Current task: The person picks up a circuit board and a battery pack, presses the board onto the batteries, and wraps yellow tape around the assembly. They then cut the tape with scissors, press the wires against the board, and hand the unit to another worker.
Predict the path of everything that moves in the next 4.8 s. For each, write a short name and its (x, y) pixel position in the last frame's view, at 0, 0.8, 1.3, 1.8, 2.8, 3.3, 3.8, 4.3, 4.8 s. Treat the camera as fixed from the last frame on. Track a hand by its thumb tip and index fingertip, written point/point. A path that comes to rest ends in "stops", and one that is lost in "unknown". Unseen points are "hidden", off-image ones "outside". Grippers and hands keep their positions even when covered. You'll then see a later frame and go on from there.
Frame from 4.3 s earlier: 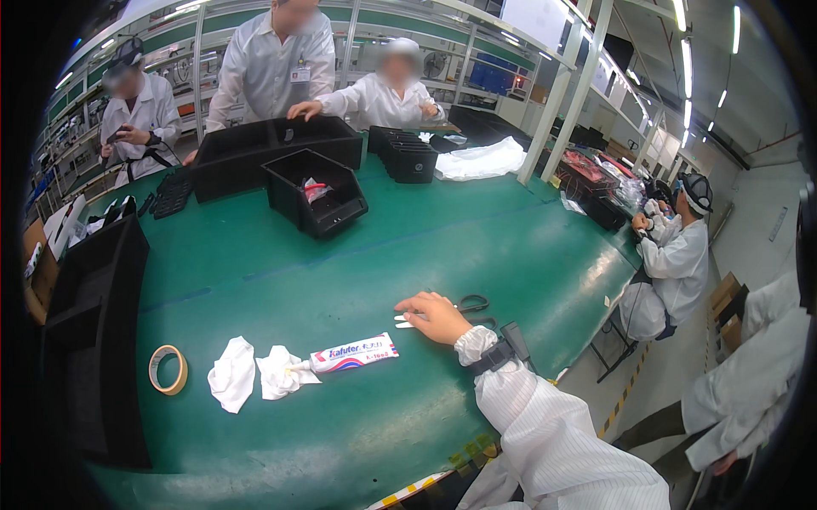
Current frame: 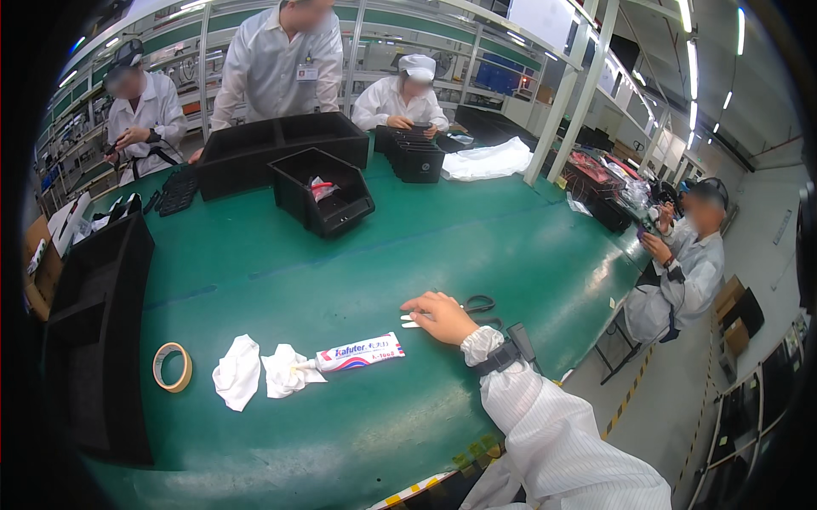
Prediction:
purple battery pack with green circuit board: hidden (592, 284) (581, 284) (475, 339) (409, 432) (409, 428) stops

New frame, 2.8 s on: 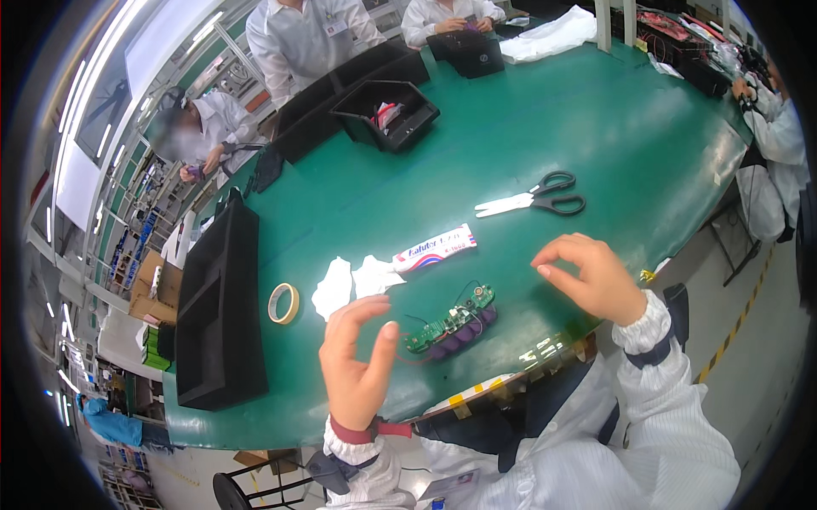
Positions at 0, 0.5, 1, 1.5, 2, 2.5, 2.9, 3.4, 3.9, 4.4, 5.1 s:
purple battery pack with green circuit board: (453, 326) (462, 323) (463, 323) (460, 323) (461, 321) (463, 324) (463, 323) (464, 324) (461, 326) (444, 335) (446, 343)
left hand: (395, 327)/(382, 310) (463, 331)/(451, 307) (463, 327)/(449, 310) (459, 330)/(444, 312) (461, 327)/(445, 316) (454, 324)/(442, 312) (456, 330)/(446, 318) (456, 331)/(448, 323) (465, 316)/(442, 309) (437, 310)/(429, 310) (447, 309)/(450, 320)
right hand: (543, 273)/(540, 269) (492, 316)/(487, 303) (486, 325)/(484, 310) (481, 325)/(483, 318) (481, 327)/(483, 324) (479, 325)/(483, 319) (479, 326)/(483, 319) (478, 328)/(481, 320) (478, 326)/(482, 322) (485, 319)/(484, 309) (466, 321)/(459, 312)

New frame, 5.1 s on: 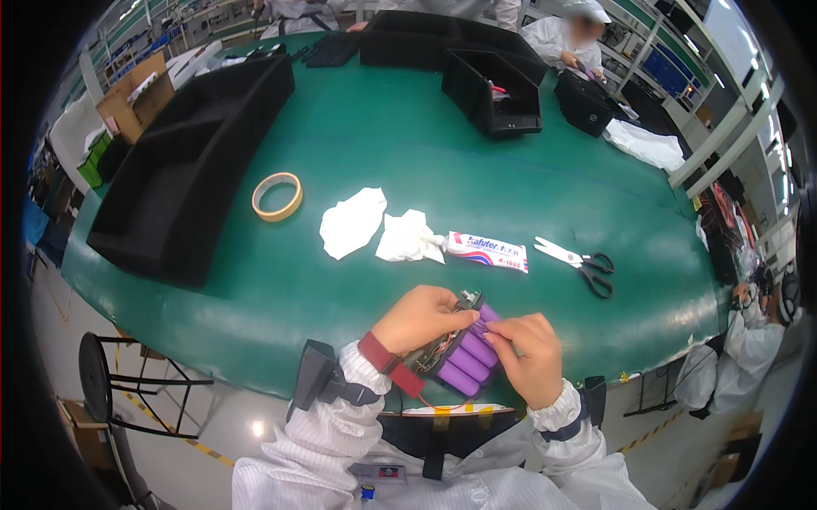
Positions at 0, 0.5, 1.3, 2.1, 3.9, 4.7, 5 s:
right hand: (490, 337)/(492, 326) (498, 341)/(495, 329) (499, 348)/(498, 341) (494, 346)/(496, 339) (495, 342)/(492, 329) (486, 342)/(489, 332) (485, 344)/(487, 334)

